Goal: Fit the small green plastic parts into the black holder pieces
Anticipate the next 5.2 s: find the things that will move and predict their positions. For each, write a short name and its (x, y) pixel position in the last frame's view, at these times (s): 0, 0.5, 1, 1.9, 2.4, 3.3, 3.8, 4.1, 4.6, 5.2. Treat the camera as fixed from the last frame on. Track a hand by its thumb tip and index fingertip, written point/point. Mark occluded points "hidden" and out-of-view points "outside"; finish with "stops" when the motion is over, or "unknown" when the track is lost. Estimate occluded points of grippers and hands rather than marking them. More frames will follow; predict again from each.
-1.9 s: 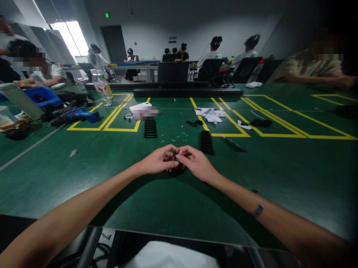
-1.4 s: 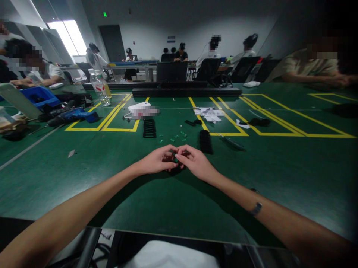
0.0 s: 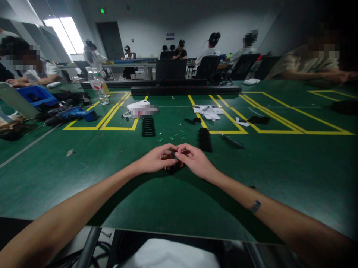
left hand: (178, 163)/(180, 153) (179, 163)/(179, 154) (178, 163)/(179, 155) (178, 162)/(180, 154) (178, 162)/(180, 153) (176, 153)/(175, 150) (175, 152)/(174, 150) (176, 153)/(175, 151) (176, 156)/(176, 153) (176, 157)/(177, 154)
right hand: (176, 154)/(179, 155) (176, 154)/(179, 156) (176, 154)/(179, 155) (176, 154)/(179, 154) (176, 154)/(179, 153) (179, 153)/(177, 151) (179, 155)/(175, 151) (180, 155)/(175, 151) (182, 158)/(177, 153) (182, 160)/(175, 154)

